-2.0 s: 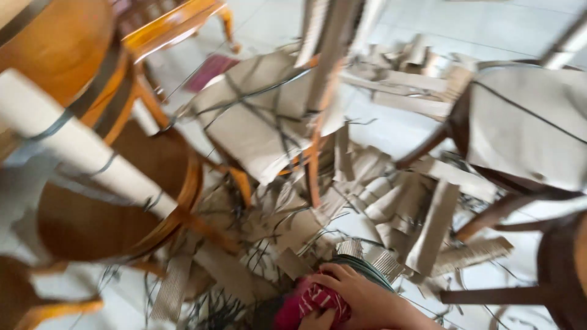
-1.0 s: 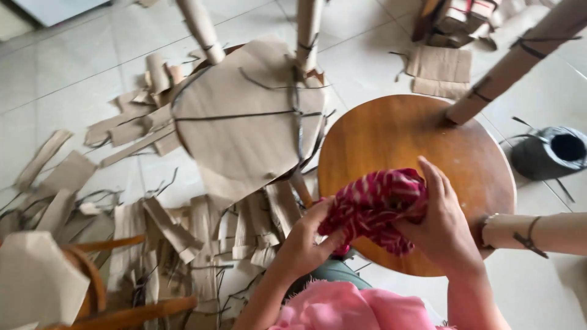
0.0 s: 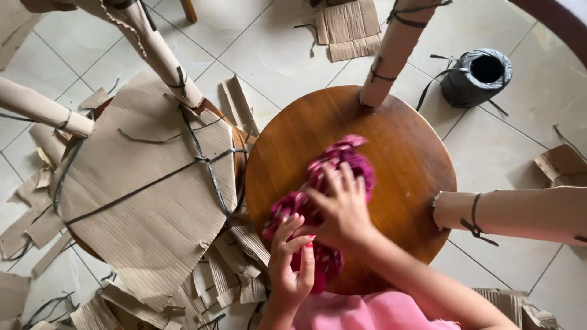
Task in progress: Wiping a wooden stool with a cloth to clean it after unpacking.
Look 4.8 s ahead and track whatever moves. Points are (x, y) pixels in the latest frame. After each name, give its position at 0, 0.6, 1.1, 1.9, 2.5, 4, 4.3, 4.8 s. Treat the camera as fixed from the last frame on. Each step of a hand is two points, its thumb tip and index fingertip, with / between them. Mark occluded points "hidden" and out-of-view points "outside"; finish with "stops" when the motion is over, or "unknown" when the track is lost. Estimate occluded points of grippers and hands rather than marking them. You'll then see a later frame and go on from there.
magenta and white patterned cloth: (321, 200) (311, 159) (291, 213) (393, 236) (386, 221) (389, 161) (388, 156) (382, 113)
left hand: (307, 246)/(312, 239) (307, 249)/(323, 252) (305, 251)/(322, 257) (365, 264)/(380, 266) (370, 256)/(381, 247) (348, 205)/(370, 175) (349, 198)/(368, 165) (362, 164)/(371, 135)
right hand: (312, 224)/(310, 190) (296, 159)/(307, 130) (293, 247)/(284, 231) (389, 272)/(399, 247) (374, 246)/(390, 222) (374, 164)/(393, 147) (365, 167)/(395, 140) (365, 118)/(391, 91)

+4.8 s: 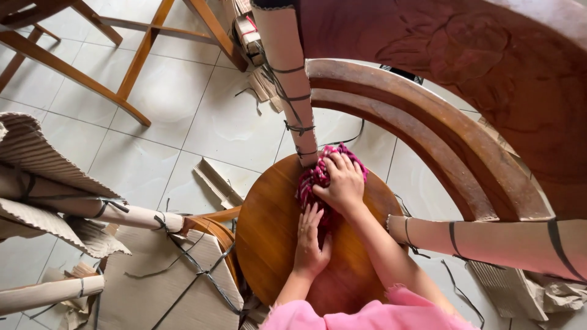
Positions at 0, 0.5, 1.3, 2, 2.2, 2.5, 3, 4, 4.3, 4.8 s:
magenta and white patterned cloth: (326, 179) (333, 192) (332, 193) (340, 197) (352, 210) (353, 216) (349, 217) (349, 212) (354, 217) (346, 233)
left hand: (325, 234)/(322, 212) (327, 230)/(321, 209) (327, 231)/(313, 203) (332, 230)/(321, 205) (334, 229)/(324, 205) (329, 227)/(322, 206) (327, 224)/(320, 205) (327, 226)/(323, 207) stops
right hand: (315, 188)/(325, 160) (325, 212)/(331, 182) (317, 212)/(324, 177) (320, 194)/(359, 164) (335, 212)/(378, 189) (329, 216)/(360, 189) (332, 224)/(362, 198) (329, 202)/(366, 178) (344, 208)/(392, 197) (327, 242)/(361, 222)

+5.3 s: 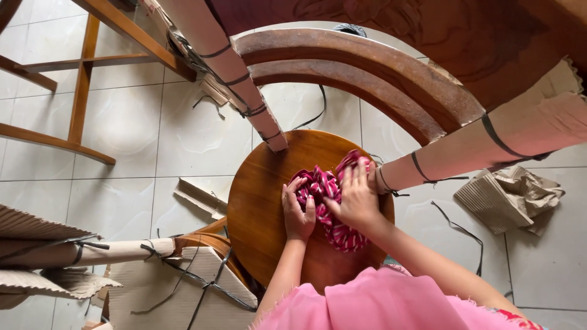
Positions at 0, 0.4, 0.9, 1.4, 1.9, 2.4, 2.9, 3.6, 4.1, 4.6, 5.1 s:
magenta and white patterned cloth: (334, 200) (337, 211) (320, 172) (308, 186) (299, 181) (280, 194) (259, 198) (302, 192) (296, 184) (316, 204) (298, 187)
left hand: (310, 197)/(302, 180) (306, 197)/(298, 181) (307, 205)/(301, 189) (279, 227)/(270, 212) (277, 223)/(268, 207) (268, 223)/(258, 209) (271, 226)/(248, 214) (273, 223)/(253, 210) (277, 221)/(256, 208) (282, 221)/(260, 206) (280, 222)/(261, 207)
right hand: (321, 200)/(347, 168) (335, 224)/(352, 193) (312, 159)/(334, 133) (290, 185)/(295, 144) (280, 181)/(285, 145) (246, 188)/(252, 156) (223, 203)/(215, 185) (292, 175)/(303, 145) (287, 167)/(285, 140) (304, 194)/(309, 159) (281, 174)/(285, 143)

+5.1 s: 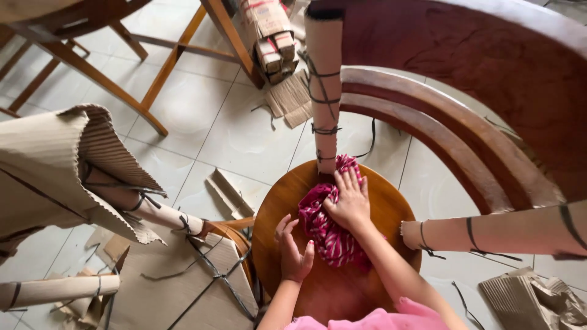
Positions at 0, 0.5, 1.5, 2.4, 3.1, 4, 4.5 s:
magenta and white patterned cloth: (334, 216) (323, 253) (359, 275) (366, 259) (371, 289) (364, 286) (366, 281)
left hand: (310, 242)/(297, 222) (294, 271)/(285, 254) (317, 279)/(311, 268) (354, 302)/(346, 280) (351, 323)/(354, 281) (352, 304)/(350, 273) (353, 294)/(353, 271)
right hand: (323, 199)/(336, 171) (294, 239)/(303, 206) (340, 245)/(374, 221) (353, 243)/(380, 221) (371, 298)/(381, 271) (360, 257)/(379, 239) (360, 246)/(383, 227)

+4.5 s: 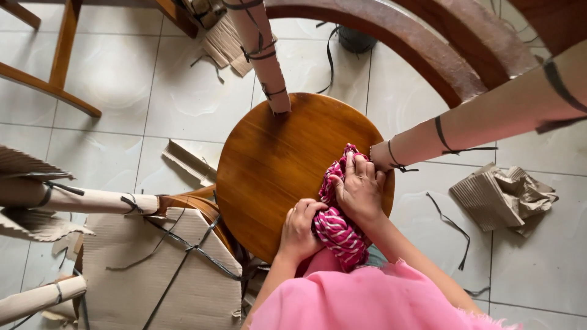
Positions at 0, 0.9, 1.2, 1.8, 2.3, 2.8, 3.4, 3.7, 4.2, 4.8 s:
magenta and white patterned cloth: (342, 213) (338, 210) (337, 211) (337, 222) (337, 225) (331, 210) (333, 215) (293, 196) (288, 184) (321, 126)
left hand: (332, 229)/(327, 206) (328, 220)/(326, 206) (327, 220)/(325, 207) (328, 223)/(325, 210) (325, 225)/(324, 217) (321, 221)/(314, 214) (303, 219)/(305, 212) (251, 211)/(245, 196) (256, 207)/(251, 198) (288, 188)/(284, 175)
right hand: (330, 179)/(351, 154) (329, 186)/(348, 160) (329, 181)/(350, 155) (331, 202)/(353, 174) (320, 205)/(338, 177) (306, 181)/(320, 156) (356, 200)/(354, 189) (270, 238)/(274, 198) (286, 210)/(266, 183) (326, 124)/(331, 97)

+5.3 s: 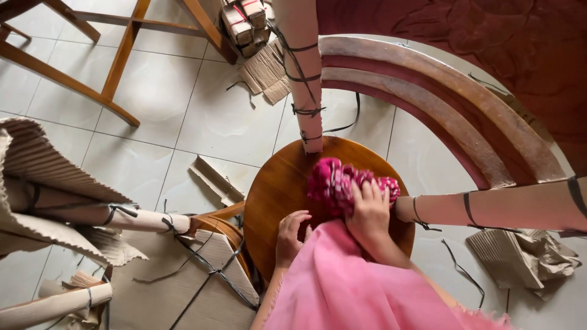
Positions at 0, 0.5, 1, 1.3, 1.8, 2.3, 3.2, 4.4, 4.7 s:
magenta and white patterned cloth: (349, 187) (337, 157) (345, 185) (340, 179) (337, 182) (337, 187) (370, 248) (335, 278) (348, 303)
left hand: (310, 226)/(310, 217) (308, 227)/(311, 219) (309, 230)/(313, 225) (304, 227)/(311, 222) (304, 225)/(311, 220) (304, 225)/(310, 224) (303, 232)/(310, 230) (288, 313)/(298, 318) (314, 329)/outside
right hand: (350, 209)/(353, 181) (339, 164)/(333, 141) (327, 185)/(346, 167) (319, 167)/(329, 143) (310, 179)/(333, 143) (309, 175)/(336, 144) (357, 257)/(392, 223) (312, 311)/(294, 295) (337, 317)/(321, 309)

